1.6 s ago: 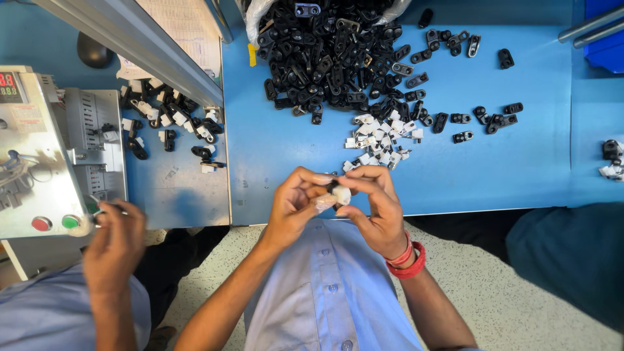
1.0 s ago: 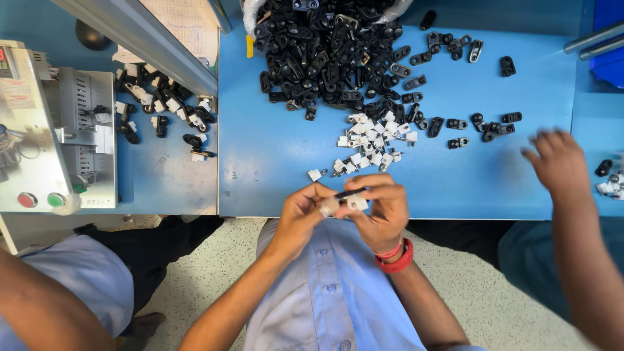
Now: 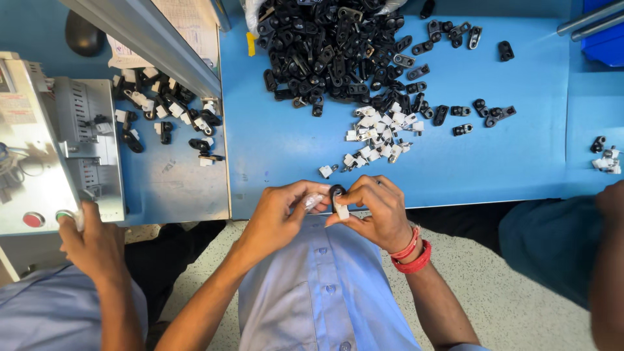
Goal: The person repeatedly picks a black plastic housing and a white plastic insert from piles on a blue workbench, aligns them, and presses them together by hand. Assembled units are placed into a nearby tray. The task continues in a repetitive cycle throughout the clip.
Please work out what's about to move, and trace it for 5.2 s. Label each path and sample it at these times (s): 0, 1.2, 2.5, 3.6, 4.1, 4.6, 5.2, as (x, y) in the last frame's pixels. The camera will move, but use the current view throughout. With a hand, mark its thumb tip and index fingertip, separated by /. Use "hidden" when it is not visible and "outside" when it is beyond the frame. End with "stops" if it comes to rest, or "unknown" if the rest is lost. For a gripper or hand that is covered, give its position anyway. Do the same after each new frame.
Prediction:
black plastic housing: (336, 193) (280, 166) hidden hidden hidden hidden hidden
white plastic insert: (341, 209) (289, 162) hidden hidden hidden hidden hidden
white plastic insert: (326, 171) (326, 171) (380, 183) (385, 203) (379, 202) (371, 201) (371, 213)
left hand: (314, 200)/(327, 190) (275, 176)/(274, 160) (352, 193)/(359, 179) (363, 208)/(369, 203) (350, 204)/(354, 204) (346, 193)/(350, 190) (350, 193)/(354, 196)
right hand: (328, 223)/(345, 200) (337, 186)/(348, 149) (375, 189)/(376, 170) (382, 215)/(391, 196) (363, 215)/(388, 196) (359, 202)/(381, 187) (360, 229)/(371, 202)

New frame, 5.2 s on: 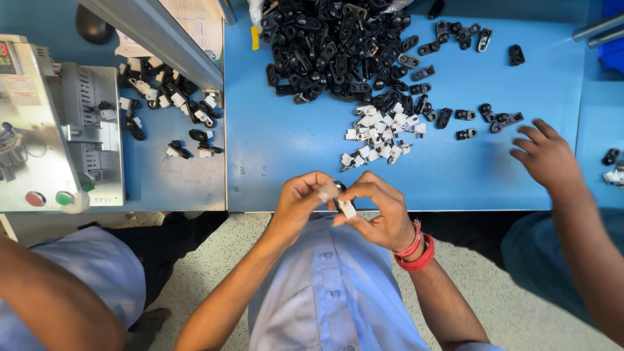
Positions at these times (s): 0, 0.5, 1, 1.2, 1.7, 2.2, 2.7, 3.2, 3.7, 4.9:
black plastic housing: (338, 189) (363, 194) (344, 180) (318, 180) (202, 150) hidden hidden hidden hidden hidden
white plastic insert: (347, 208) (369, 214) (346, 197) (327, 183) (216, 147) hidden hidden hidden hidden hidden
black plastic housing: hidden hidden hidden hidden hidden hidden (319, 89) (314, 145) (350, 216) (349, 186)
white plastic insert: hidden hidden hidden hidden (325, 163) (359, 174) (364, 161) (351, 160) (359, 204) (351, 197)
left hand: (331, 187)/(336, 191) (357, 205)/(362, 193) (328, 194)/(335, 174) (311, 191)/(316, 161) (213, 146)/(197, 127) (314, 94)/(309, 88) (319, 97)/(320, 82) (313, 149)/(306, 132) (341, 202)/(348, 205) (328, 186)/(334, 185)
right hand: (334, 223)/(346, 196) (357, 230)/(373, 201) (329, 211)/(351, 184) (320, 192)/(326, 168) (318, 174)/(332, 159) (346, 182)/(355, 172) (363, 168)/(365, 155) (351, 165)/(353, 154) (375, 207)/(363, 202) (349, 198)/(359, 191)

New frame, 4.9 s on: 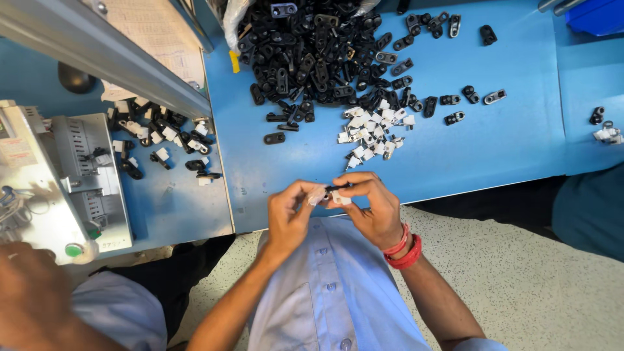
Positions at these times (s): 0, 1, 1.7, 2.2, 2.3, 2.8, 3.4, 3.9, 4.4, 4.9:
black plastic housing: (338, 187) (339, 194) (292, 181) hidden hidden hidden hidden hidden hidden hidden
white plastic insert: (342, 198) (347, 211) (299, 176) hidden hidden hidden hidden hidden hidden hidden
black plastic housing: (274, 138) (274, 138) (274, 138) (274, 138) (276, 146) (317, 170) (333, 182) (346, 175) (351, 162) (338, 166)
white plastic insert: hidden hidden hidden (333, 186) (324, 190) (325, 167) (339, 185) (347, 181) (355, 177) (346, 174)
left hand: (319, 191)/(324, 189) (330, 202)/(334, 192) (278, 184)/(283, 168) (256, 168)/(255, 150) (263, 159)/(264, 139) (297, 190)/(300, 178) (170, 240)/(162, 230) (296, 213)/(293, 206) (337, 200)/(339, 184) (318, 199)/(323, 190)
right hand: (340, 199)/(348, 191) (335, 229)/(351, 201) (327, 198)/(329, 169) (329, 191)/(330, 182) (327, 193)/(322, 185) (324, 174)/(323, 162) (333, 190)/(327, 179) (342, 175)/(331, 168) (351, 160)/(339, 157) (338, 190)/(348, 171)

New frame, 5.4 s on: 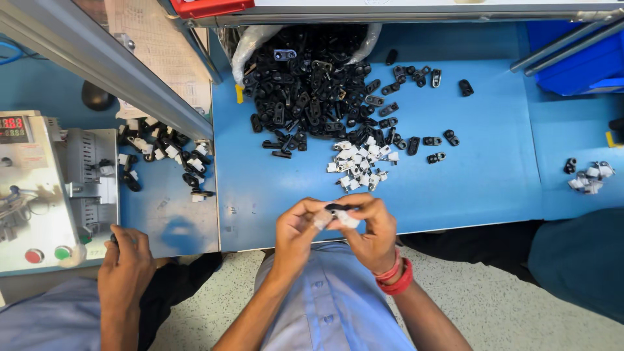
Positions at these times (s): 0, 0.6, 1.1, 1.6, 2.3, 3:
black plastic housing: (339, 208) (331, 215) (311, 207) (201, 188) (223, 171) (223, 171)
white plastic insert: (348, 218) (337, 236) (313, 221) (206, 177) (220, 165) (220, 165)
black plastic housing: (282, 154) (282, 154) (282, 154) (282, 154) (272, 167) (295, 194)
white plastic insert: hidden hidden hidden hidden (335, 154) (306, 198)
left hand: (321, 211)/(327, 209) (323, 221)/(325, 215) (299, 221)/(306, 200) (217, 198)/(208, 180) (277, 173)/(272, 167) (294, 202)/(298, 190)
right hand: (332, 225)/(351, 214) (323, 249)/(338, 223) (298, 238)/(318, 213) (321, 196)/(333, 175) (332, 158)/(339, 153) (310, 207)/(305, 199)

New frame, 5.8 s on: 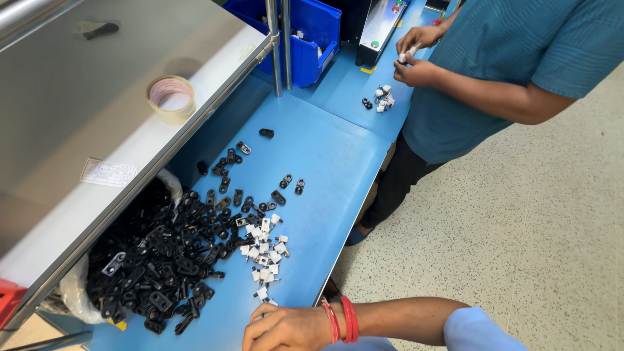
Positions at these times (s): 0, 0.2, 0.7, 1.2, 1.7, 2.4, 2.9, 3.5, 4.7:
black plastic housing: hidden hidden (255, 341) outside outside outside outside outside outside
white plastic insert: hidden hidden (265, 343) (256, 346) outside outside outside outside outside
left hand: (227, 335)/(218, 331) (229, 346)/(218, 343) outside/(265, 346) outside outside outside outside outside outside
right hand: outside outside outside/(254, 340) outside/(247, 340) outside outside outside outside outside

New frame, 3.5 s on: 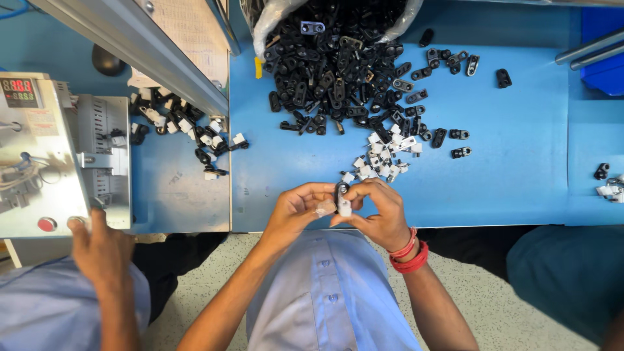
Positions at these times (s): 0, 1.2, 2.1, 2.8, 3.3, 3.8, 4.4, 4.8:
black plastic housing: (341, 192) (209, 161) hidden hidden hidden hidden hidden hidden
white plastic insert: (344, 207) (218, 162) hidden hidden hidden hidden hidden hidden
black plastic housing: (290, 126) (290, 126) (326, 175) (344, 230) (331, 197) (335, 206) (352, 202) (335, 213)
white plastic insert: hidden (338, 195) (342, 175) (379, 224) (343, 202) (337, 224) (367, 213) (350, 224)
left hand: (329, 207)/(336, 190) (217, 165)/(208, 157) (325, 189)/(329, 167) (348, 206)/(369, 215) (328, 215)/(324, 206) (325, 216)/(333, 213) (346, 211)/(350, 208) (331, 217)/(333, 212)
right hand: (331, 220)/(348, 196) (349, 202)/(348, 188) (339, 183)/(344, 167) (385, 223)/(377, 222) (343, 210)/(339, 187) (324, 233)/(343, 217) (364, 214)/(374, 202) (341, 236)/(353, 218)

